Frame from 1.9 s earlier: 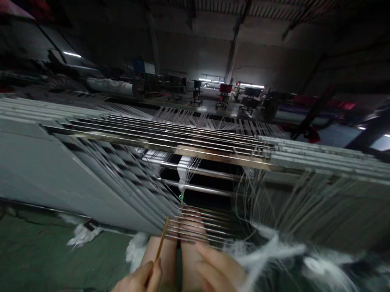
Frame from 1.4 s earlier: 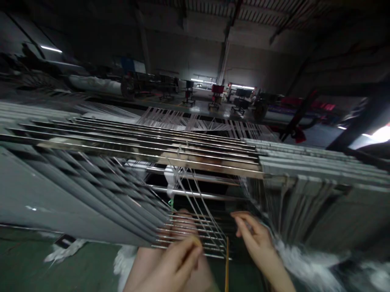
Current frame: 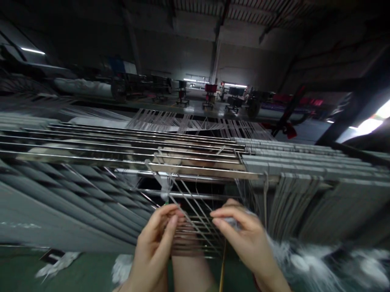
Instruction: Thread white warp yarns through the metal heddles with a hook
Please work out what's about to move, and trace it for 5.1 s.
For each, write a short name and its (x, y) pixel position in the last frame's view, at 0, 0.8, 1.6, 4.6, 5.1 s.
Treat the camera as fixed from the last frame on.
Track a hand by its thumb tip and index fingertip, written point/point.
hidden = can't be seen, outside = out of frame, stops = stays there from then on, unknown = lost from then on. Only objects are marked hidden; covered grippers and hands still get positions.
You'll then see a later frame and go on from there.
yellow stick tool: (222, 268) (222, 268) (222, 268) (192, 237) (204, 242)
bunch of white warp yarns: (247, 216) (249, 225) (227, 241) hidden (240, 229)
left hand: (180, 221)/(184, 214) (185, 201)/(188, 196) (191, 255)/(203, 245) (196, 262)/(188, 287) (187, 212)/(207, 202)
right hand: (211, 218)/(206, 217) (216, 228)/(205, 227) (228, 219)/(221, 219) unknown

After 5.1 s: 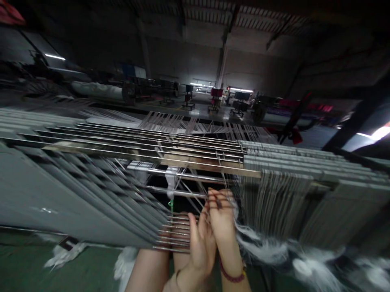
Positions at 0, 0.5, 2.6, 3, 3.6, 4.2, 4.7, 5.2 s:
yellow stick tool: (205, 239) (220, 244) stops
bunch of white warp yarns: (243, 230) (238, 209) hidden hidden (242, 213) (240, 212) (223, 223) (241, 220)
left hand: (191, 210)/(211, 202) (192, 200)/(191, 192) (185, 201)/(188, 188) (192, 211)/(197, 212) (190, 211)/(194, 213) (183, 195)/(185, 189) (188, 233)/(180, 212) (179, 229)/(179, 215)

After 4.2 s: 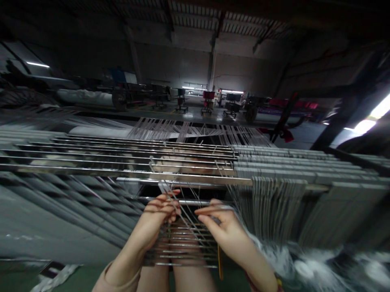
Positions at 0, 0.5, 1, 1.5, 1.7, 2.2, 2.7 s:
bunch of white warp yarns: (238, 217) (223, 232) (241, 228) (237, 226) (235, 224) stops
left hand: (178, 204)/(180, 197) (186, 244)/(177, 222) (176, 241)/(175, 226) (177, 216)/(180, 206) (177, 209)/(177, 199) (179, 208)/(181, 203) (182, 223)/(189, 221)
right hand: (201, 215)/(194, 214) (211, 213)/(209, 209) (209, 208)/(201, 206) (202, 202)/(193, 198) (199, 201)/(191, 199) (199, 200)/(194, 201) (193, 206)/(189, 207)

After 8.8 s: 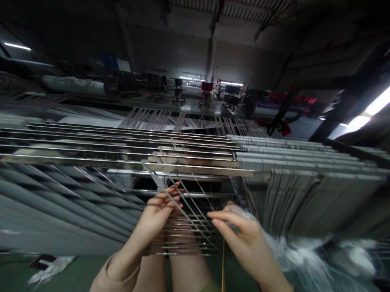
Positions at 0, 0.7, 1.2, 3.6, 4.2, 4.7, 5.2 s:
bunch of white warp yarns: (247, 216) (243, 226) (237, 217) (263, 230) (241, 221) (234, 214) (244, 221)
left hand: (179, 196)/(181, 194) (183, 215)/(184, 206) (183, 225)/(196, 227) (188, 235)/(196, 232) (188, 224)/(199, 222) (189, 224)/(191, 229) (172, 202)/(174, 192)
right hand: (218, 219)/(208, 216) (200, 234)/(188, 237) (207, 225)/(205, 229) (226, 213)/(219, 213) (198, 213)/(192, 214) (198, 219)/(190, 221) (212, 224)/(202, 223)

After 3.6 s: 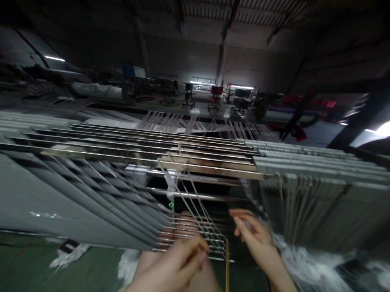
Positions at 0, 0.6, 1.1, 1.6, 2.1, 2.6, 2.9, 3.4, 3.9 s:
bunch of white warp yarns: (275, 239) (253, 227) (245, 220) (256, 227) (252, 225) (250, 223) (250, 223) (240, 255) (246, 223)
left hand: (198, 236)/(205, 234) (198, 225)/(209, 224) (199, 226)/(201, 230) (182, 203)/(184, 193) (189, 201)/(191, 198) (189, 201)/(189, 198) (188, 218)/(194, 215) (174, 252)/(175, 231) (184, 202)/(187, 198)
right hand: (235, 217)/(228, 218) (208, 215)/(202, 216) (208, 221)/(201, 222) (222, 227)/(212, 225) (216, 229)/(204, 225) (216, 230)/(204, 228) (213, 230)/(202, 228) (243, 226)/(237, 224) (213, 212)/(204, 206)

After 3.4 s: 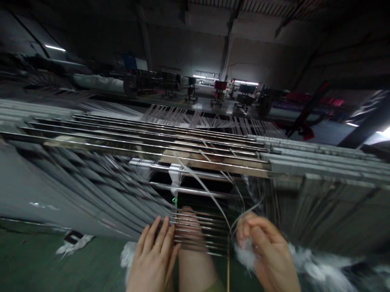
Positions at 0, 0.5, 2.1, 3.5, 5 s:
yellow stick tool: (229, 268) (229, 268) hidden (207, 237) (207, 237)
bunch of white warp yarns: (247, 255) (252, 223) hidden (252, 234) (259, 219)
left hand: (177, 247)/(178, 227) (188, 199)/(190, 195) unknown
right hand: (250, 226)/(243, 223) (218, 210)/(208, 203) unknown

